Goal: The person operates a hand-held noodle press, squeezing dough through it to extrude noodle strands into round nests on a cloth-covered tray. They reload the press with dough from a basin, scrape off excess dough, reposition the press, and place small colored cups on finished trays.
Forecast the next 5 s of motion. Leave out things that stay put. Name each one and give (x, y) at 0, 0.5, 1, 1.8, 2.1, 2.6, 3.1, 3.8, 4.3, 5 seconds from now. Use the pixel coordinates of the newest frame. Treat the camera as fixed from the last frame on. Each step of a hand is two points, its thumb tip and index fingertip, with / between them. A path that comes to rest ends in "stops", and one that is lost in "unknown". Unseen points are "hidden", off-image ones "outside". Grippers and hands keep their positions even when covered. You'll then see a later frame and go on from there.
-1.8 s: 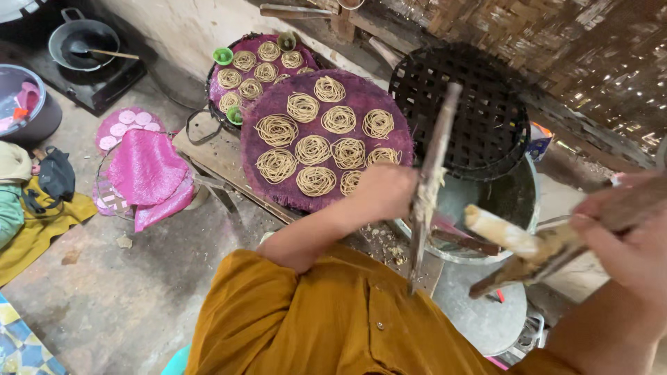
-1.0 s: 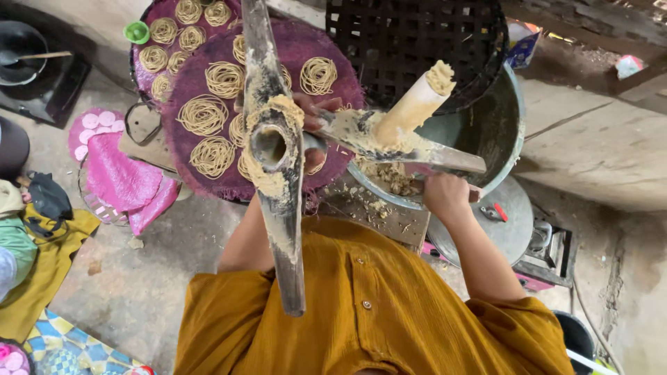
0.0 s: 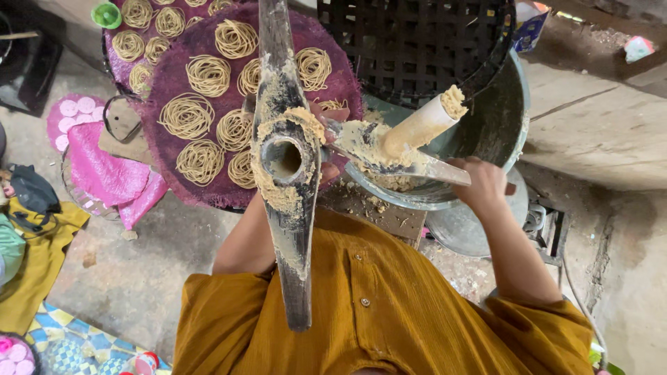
wooden press handle with metal barrel: (283, 158) (294, 156) (293, 153) (296, 169) (375, 166) (391, 167) (383, 148) (379, 147) (382, 144) (363, 143)
wooden press handle with white plunger: (388, 151) (396, 153) (398, 148) (330, 199) (364, 185) (367, 180) (360, 169) (360, 166) (365, 169) (378, 168)
wooden-handled dough spatula: (490, 186) (463, 175) (475, 181) (470, 177) (473, 167) (505, 178) (535, 159) (460, 169) (511, 157) (526, 159)
left hand: (305, 147)/(315, 123) (316, 132)/(339, 119) (347, 163)/(338, 127) (310, 189)/(305, 160) (373, 161)/(375, 139) (382, 168)/(383, 140) (369, 146)/(364, 127) (367, 144)/(362, 129) (369, 146)/(361, 131) (359, 132)/(354, 123)
right hand: (455, 181)/(449, 163) (418, 168)/(417, 160) (435, 178)/(434, 175) (483, 189)/(478, 171) (483, 178)/(477, 167) (501, 177)/(478, 165) (544, 155)/(566, 151) (449, 166)/(440, 161) (501, 155)/(523, 153) (517, 156)/(542, 148)

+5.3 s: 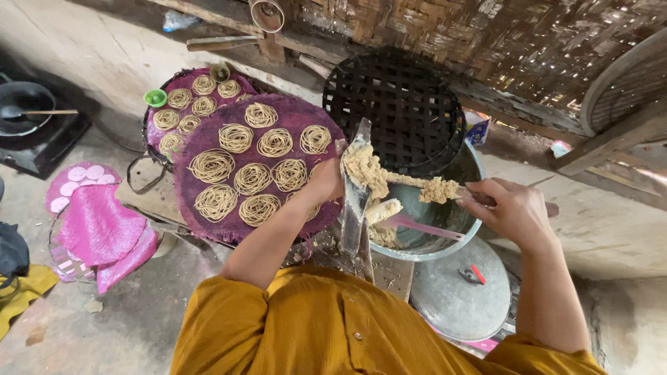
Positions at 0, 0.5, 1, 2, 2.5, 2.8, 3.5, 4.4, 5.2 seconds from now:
wooden press handle with metal barrel: (355, 187) (375, 200) (357, 192) (380, 193) (385, 202) (365, 196) (278, 181) (314, 189) (233, 89)
wooden press handle with white plunger: (370, 215) (361, 217) (371, 217) (373, 216) (396, 225) (357, 212) (361, 224) (347, 185) (260, 52)
wooden-handled dough spatula: (464, 194) (455, 191) (445, 197) (427, 213) (425, 206) (416, 235) (428, 250) hidden hidden
left hand: (356, 179)/(347, 173) (367, 199)/(362, 189) (353, 186)/(349, 178) (361, 191)/(364, 183) (376, 196)/(372, 189) (360, 183)/(353, 180) (319, 213)/(313, 191) (315, 211)/(309, 199) outside
right hand: (462, 202)/(474, 188) (463, 193)/(478, 194) (458, 202)/(446, 191) (428, 218)/(439, 216) (424, 211)/(436, 206) (420, 244)/(428, 236) (396, 227)/(362, 234) (326, 245)/(352, 192) (314, 108)/(284, 123)

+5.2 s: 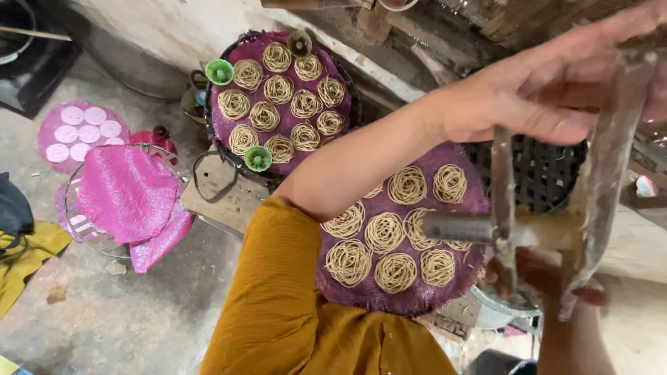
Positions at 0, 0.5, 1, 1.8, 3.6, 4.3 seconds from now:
wooden press handle with metal barrel: (502, 224) (430, 133) (403, 123) (430, 152) (432, 135) (447, 143)
wooden press handle with white plunger: (592, 214) (478, 125) (446, 120) (466, 157) (464, 142) (472, 156)
left hand: (550, 122)/(624, 31) outside unknown
right hand: (609, 271)/(498, 226) (502, 171)/(461, 154) (469, 173)/(440, 154) (486, 233)/(464, 222) (485, 208)/(477, 201) (482, 219)/(479, 203)

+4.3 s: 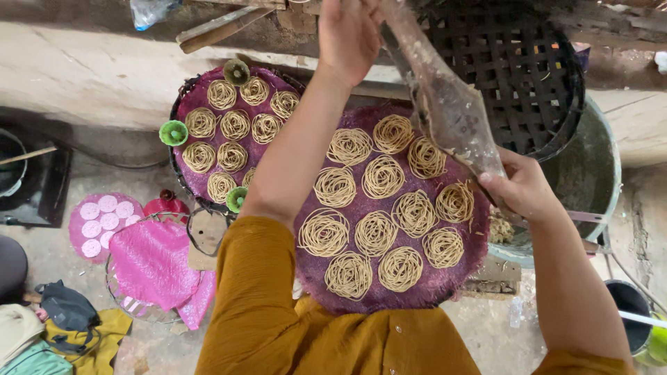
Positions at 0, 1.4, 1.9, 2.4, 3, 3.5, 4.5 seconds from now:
wooden press handle with metal barrel: (419, 109) (558, 101) (541, 109) stops
wooden press handle with white plunger: (453, 109) (530, 98) (515, 109) stops
bright green fluted cup: hidden hidden hidden hidden hidden (260, 241) (346, 315)
yellow fluted cup: hidden hidden hidden hidden hidden (274, 231) (335, 315)
left hand: outside (260, 330)/(267, 306) (286, 266)/(280, 263) (328, 222)/(316, 196) (326, 230)/(322, 191) (290, 244)/(228, 220) (364, 324)/(309, 286)
right hand: (486, 175)/(481, 156) (525, 151)/(581, 114) (581, 197)/(610, 180) (549, 199)/(572, 183) (546, 241)/(562, 232) (509, 226)/(518, 209) (366, 346)/(336, 303)

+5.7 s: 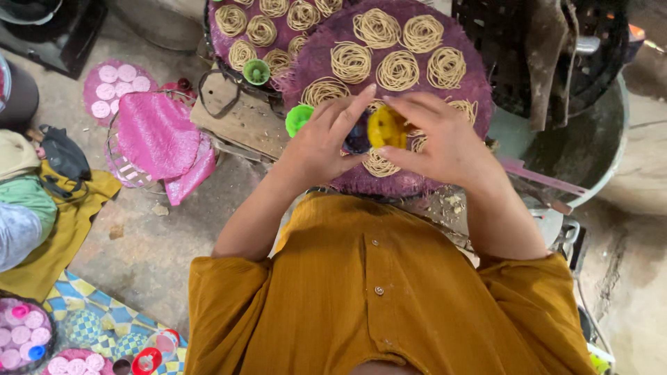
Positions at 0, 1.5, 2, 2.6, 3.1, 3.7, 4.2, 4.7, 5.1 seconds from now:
bright green fluted cup: (300, 121) (300, 133) (297, 137) (305, 131) (303, 58) stops
yellow fluted cup: (386, 128) (383, 187) (373, 187) (372, 181) stops
dark blue fluted cup: (357, 133) (312, 109) (307, 111) (264, 106) (259, 111) (365, 3) outside stops
pink fluted cup: hidden hidden hidden hidden hidden (272, 109) (264, 118) (349, 125) (493, 77)
left hand: (367, 156)/(366, 87) (338, 135)/(283, 55) (330, 135)/(276, 57) (290, 123)/(213, 56) (283, 131)/(209, 67) (297, 126)/(235, 62) (285, 134)/(219, 76) (358, 154)/(331, 96) (276, 130)/(263, 112)
right hand: (384, 154)/(391, 99) (385, 207)/(373, 164) (376, 209)/(361, 166) (305, 154)/(293, 113) (291, 81)/(295, 28) outside outside (365, 111)/(358, 99) (508, 73)/(505, 69)

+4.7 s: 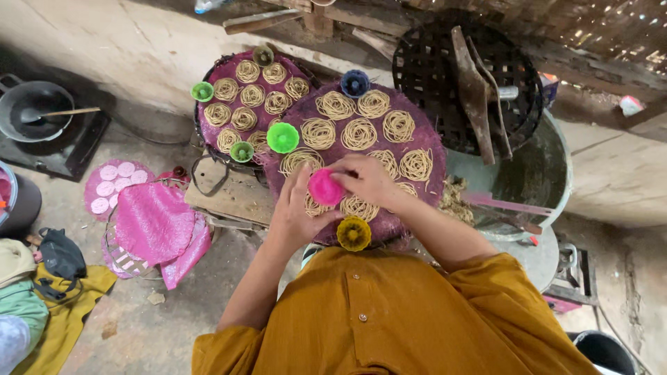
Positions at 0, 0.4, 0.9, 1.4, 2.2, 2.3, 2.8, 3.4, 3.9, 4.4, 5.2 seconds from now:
large round tray with purple cloth: (356, 161) (356, 161) (356, 161) (359, 162) (340, 146) (315, 118) (195, 55) (224, 89) (228, 94) (239, 99) (276, 107)
bright green fluted cup: (282, 138) (282, 138) (282, 138) (282, 138) (248, 121) (217, 104) (131, 84) (193, 106) (206, 120) (212, 125) (212, 125)
yellow fluted cup: (353, 233) (353, 233) (353, 233) (353, 233) (338, 222) (325, 199) (260, 92) (282, 109) (291, 122) (296, 130) (296, 130)
dark blue fluted cup: (354, 83) (354, 83) (354, 83) (354, 83) (328, 59) (297, 31) (251, 42) (206, 52) (210, 59) (216, 61) (216, 61)
pink fluted cup: (326, 186) (444, 129) (430, 135) (432, 135) (421, 102) (397, 67) outside (273, 40) (277, 48) (283, 51) (283, 51)
left hand: (337, 210)/(304, 165) (263, 201)/(251, 187) (280, 206)/(285, 201) (288, 207)/(287, 194) (265, 199)/(257, 180) (246, 185)/(237, 166) (198, 119)/(180, 106) (227, 120)/(211, 110) (238, 126)/(223, 119) (248, 141)/(225, 141) (348, 94)/(332, 74)
right hand: (338, 172)/(331, 163) (455, 125)/(452, 122) (443, 129)/(441, 130) (451, 151)/(444, 155) (481, 132)/(452, 131) (490, 130)/(460, 126) (541, 163)/(507, 160) (563, 186)/(525, 181) (545, 185)/(512, 183) (532, 176)/(511, 171) (469, 131)/(515, 105)

